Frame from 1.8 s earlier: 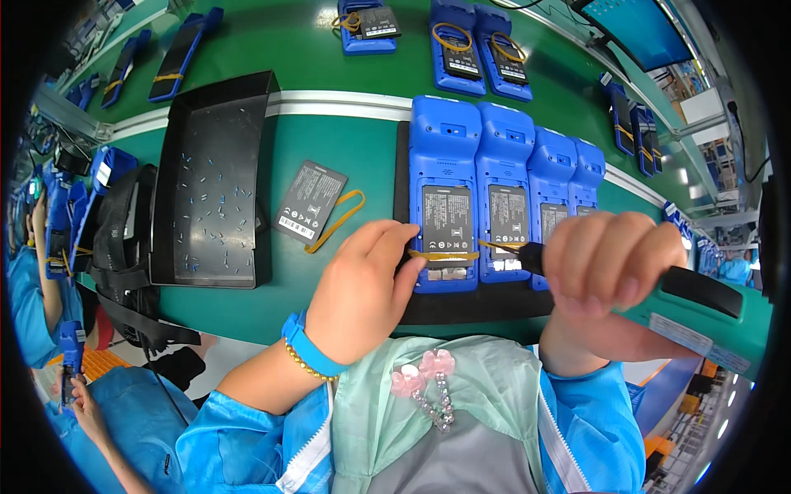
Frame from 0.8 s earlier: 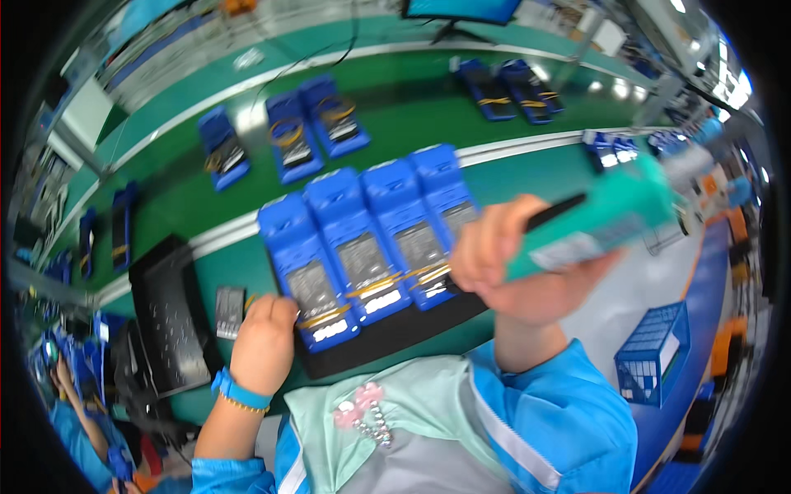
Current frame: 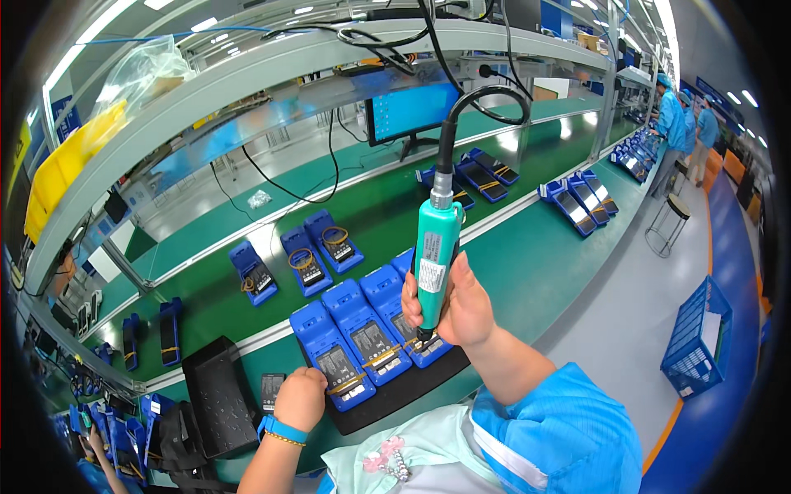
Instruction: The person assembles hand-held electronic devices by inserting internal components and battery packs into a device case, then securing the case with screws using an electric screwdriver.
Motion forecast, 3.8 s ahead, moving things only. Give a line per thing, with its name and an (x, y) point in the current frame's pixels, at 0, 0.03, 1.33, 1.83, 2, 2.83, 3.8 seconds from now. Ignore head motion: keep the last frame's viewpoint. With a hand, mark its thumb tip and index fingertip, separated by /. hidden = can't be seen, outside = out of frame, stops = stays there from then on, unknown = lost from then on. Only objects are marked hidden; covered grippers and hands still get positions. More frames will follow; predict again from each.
teal electric screwdriver: (434, 257) (433, 257) (460, 266) (461, 271) (462, 272) (462, 271) (325, 343)
left hand: (323, 384)/(318, 385) (323, 383)/(318, 385) (327, 386)/(325, 383) (327, 396)/(331, 387) (324, 395)/(331, 385) (323, 392)/(322, 379) (356, 416)/(333, 390)
right hand: (473, 249)/(409, 286) (472, 250)/(409, 287) (514, 240)/(435, 293) (510, 242)/(438, 291) (510, 244)/(440, 291) (511, 243)/(435, 294) (361, 337)/(310, 358)

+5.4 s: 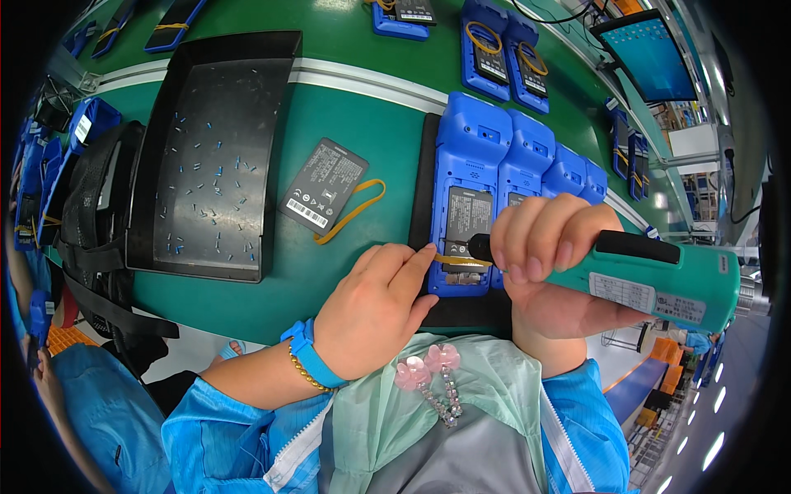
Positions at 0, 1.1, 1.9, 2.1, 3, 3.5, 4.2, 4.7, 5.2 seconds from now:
teal electric screwdriver: (624, 274) hidden (680, 342) (677, 328) (630, 276) (631, 276) (636, 279) (675, 300) (688, 344)
left hand: (427, 303)/(435, 250) (418, 242)/(420, 231) (207, 183)/(194, 189) (189, 193)/(179, 195) (443, 303)/(452, 288) (442, 303)/(451, 287) (441, 303)/(449, 285) (477, 264)/(488, 245) (464, 242)/(468, 238)

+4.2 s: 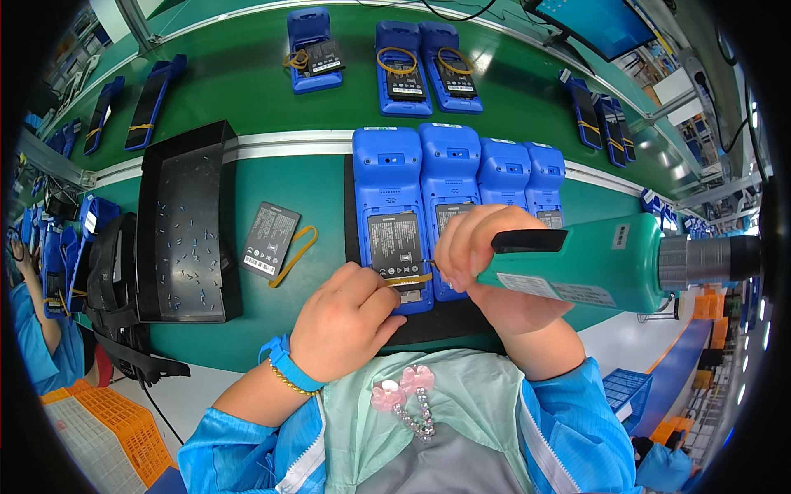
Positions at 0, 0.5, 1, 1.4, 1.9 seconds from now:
teal electric screwdriver: (556, 264) (629, 276) (678, 321) (678, 323) (670, 324)
left hand: (395, 323)/(391, 306) (420, 280)/(423, 261) (406, 263)/(407, 258) (399, 266)/(397, 250) (385, 253)/(392, 230)
right hand: (494, 274)/(473, 261) (672, 318)/(572, 268) (673, 314)/(643, 309) (689, 336)/(646, 309) (699, 350)/(639, 312)

